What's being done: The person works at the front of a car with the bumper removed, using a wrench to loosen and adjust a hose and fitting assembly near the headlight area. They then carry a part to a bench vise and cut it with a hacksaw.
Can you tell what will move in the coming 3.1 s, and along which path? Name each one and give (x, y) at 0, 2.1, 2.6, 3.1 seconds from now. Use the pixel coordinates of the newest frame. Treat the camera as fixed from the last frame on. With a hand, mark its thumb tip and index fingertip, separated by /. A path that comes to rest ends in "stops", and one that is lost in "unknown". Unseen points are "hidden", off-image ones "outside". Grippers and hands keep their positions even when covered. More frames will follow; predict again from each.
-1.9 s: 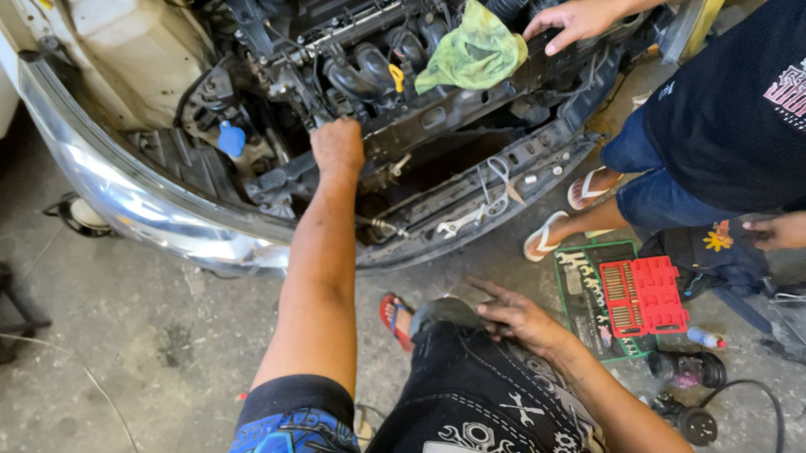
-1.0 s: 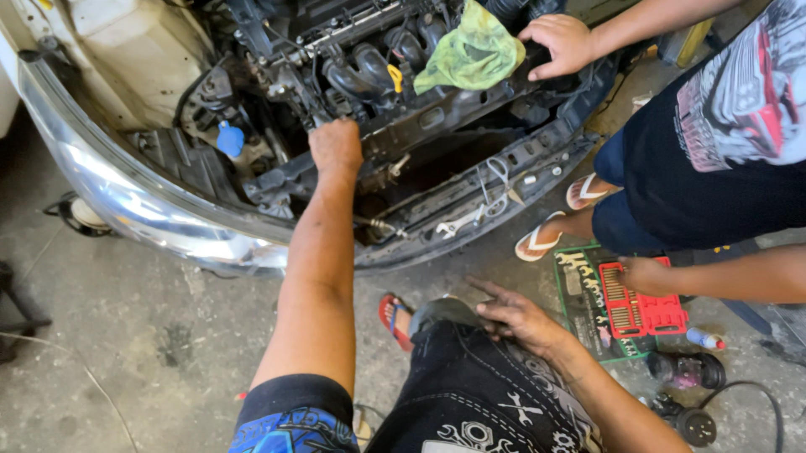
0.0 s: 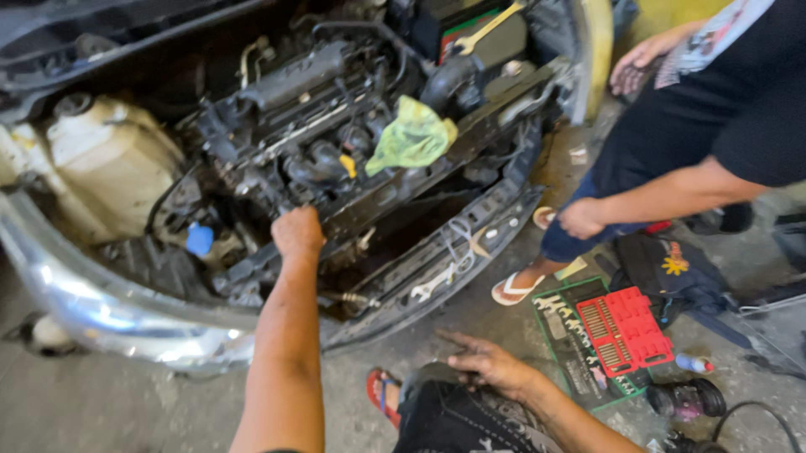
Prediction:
right hand: (451, 363)/(439, 334) outside outside unknown

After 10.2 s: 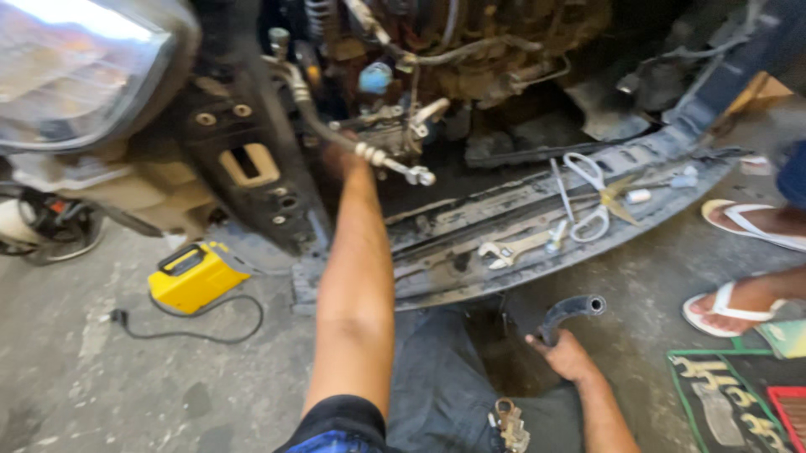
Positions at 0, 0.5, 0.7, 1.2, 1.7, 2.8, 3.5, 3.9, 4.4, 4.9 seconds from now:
short curved black rubber hose: (563, 311) (589, 340) (597, 345) (614, 351) (621, 362) (572, 340) (558, 332) (545, 333) (539, 336) (583, 317)
left hand: (340, 109)/(318, 132) (341, 94)/(328, 116) (344, 96)/(328, 116) (333, 115)/(309, 128) (327, 124)/(298, 132) (463, 180)/(445, 125) (446, 206)/(437, 194) (444, 207)/(434, 199) (444, 202)/(435, 192) (444, 208)/(434, 199)
right hand: (524, 336)/(533, 331) (539, 350)/(547, 348) (543, 356)/(549, 356) (551, 361)/(557, 360) (553, 367)/(561, 366) (530, 350)/(538, 349) (516, 345)/(527, 347) (515, 343)/(527, 342) (513, 345)/(525, 341) (566, 307)/(576, 295)

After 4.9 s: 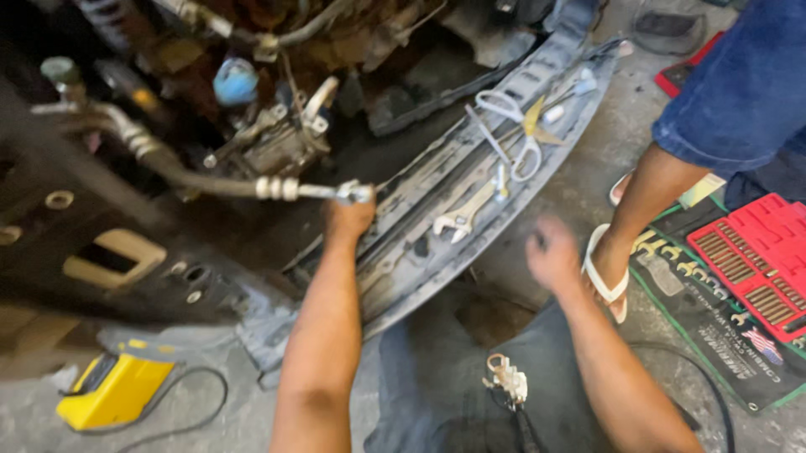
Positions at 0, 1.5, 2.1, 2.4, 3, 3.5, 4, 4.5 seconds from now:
short curved black rubber hose: (542, 239) (481, 279) stops
left hand: (375, 184)/(359, 177) (372, 185)/(364, 194) stops
right hand: (524, 236)/(528, 220) (213, 214)/(208, 194) (208, 216)/(201, 204) (212, 217)/(216, 187) (213, 217)/(203, 200) (213, 223)/(206, 197) (217, 215)/(202, 203) (213, 221)/(206, 196)

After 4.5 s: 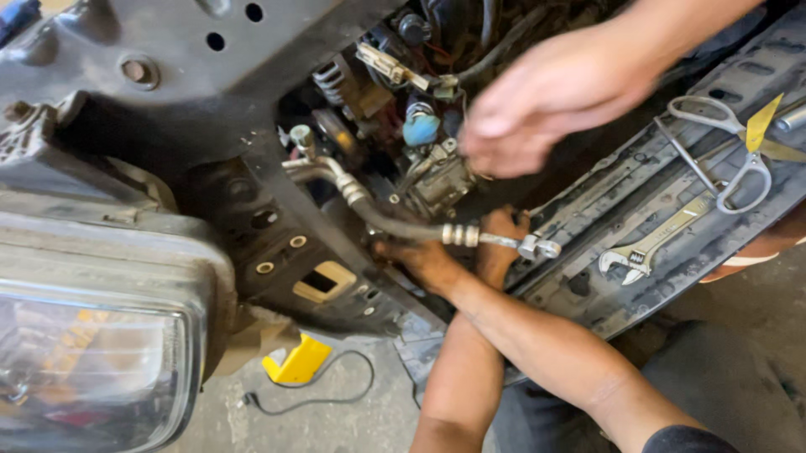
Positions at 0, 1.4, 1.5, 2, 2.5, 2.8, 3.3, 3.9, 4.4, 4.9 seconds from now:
right hand: (380, 244)/(374, 219) (378, 234)/(373, 221) (380, 231)/(372, 225) (368, 231)/(365, 218) (373, 226)/(368, 206) (379, 227)/(371, 209) (387, 227)/(379, 218) (377, 218)/(363, 207) (371, 226)/(366, 201) (375, 237)/(370, 192)

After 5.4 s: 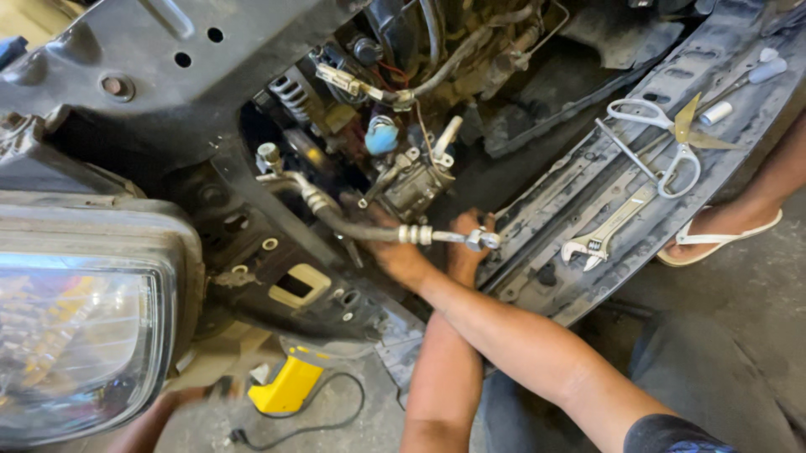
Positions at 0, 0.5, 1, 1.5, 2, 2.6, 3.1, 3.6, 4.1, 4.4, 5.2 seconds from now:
left hand: (496, 211)/(484, 217) (505, 215)/(496, 215) (486, 216)/(474, 187) (485, 207)/(477, 196) (440, 179)/(388, 152) (434, 193)/(382, 169) (434, 190)/(423, 186) (438, 194)/(410, 187) (437, 199)/(408, 190) (448, 193)/(412, 175) (442, 189)/(403, 169)
right hand: (350, 231)/(349, 196) (396, 239)/(402, 207) (436, 242)/(431, 193) (437, 204)/(427, 182) (451, 172)/(447, 168) (455, 174)/(452, 167) (458, 173)/(456, 167) (458, 174)/(458, 168) (469, 187)/(462, 177) (464, 185)/(465, 178) (459, 187)/(462, 180)

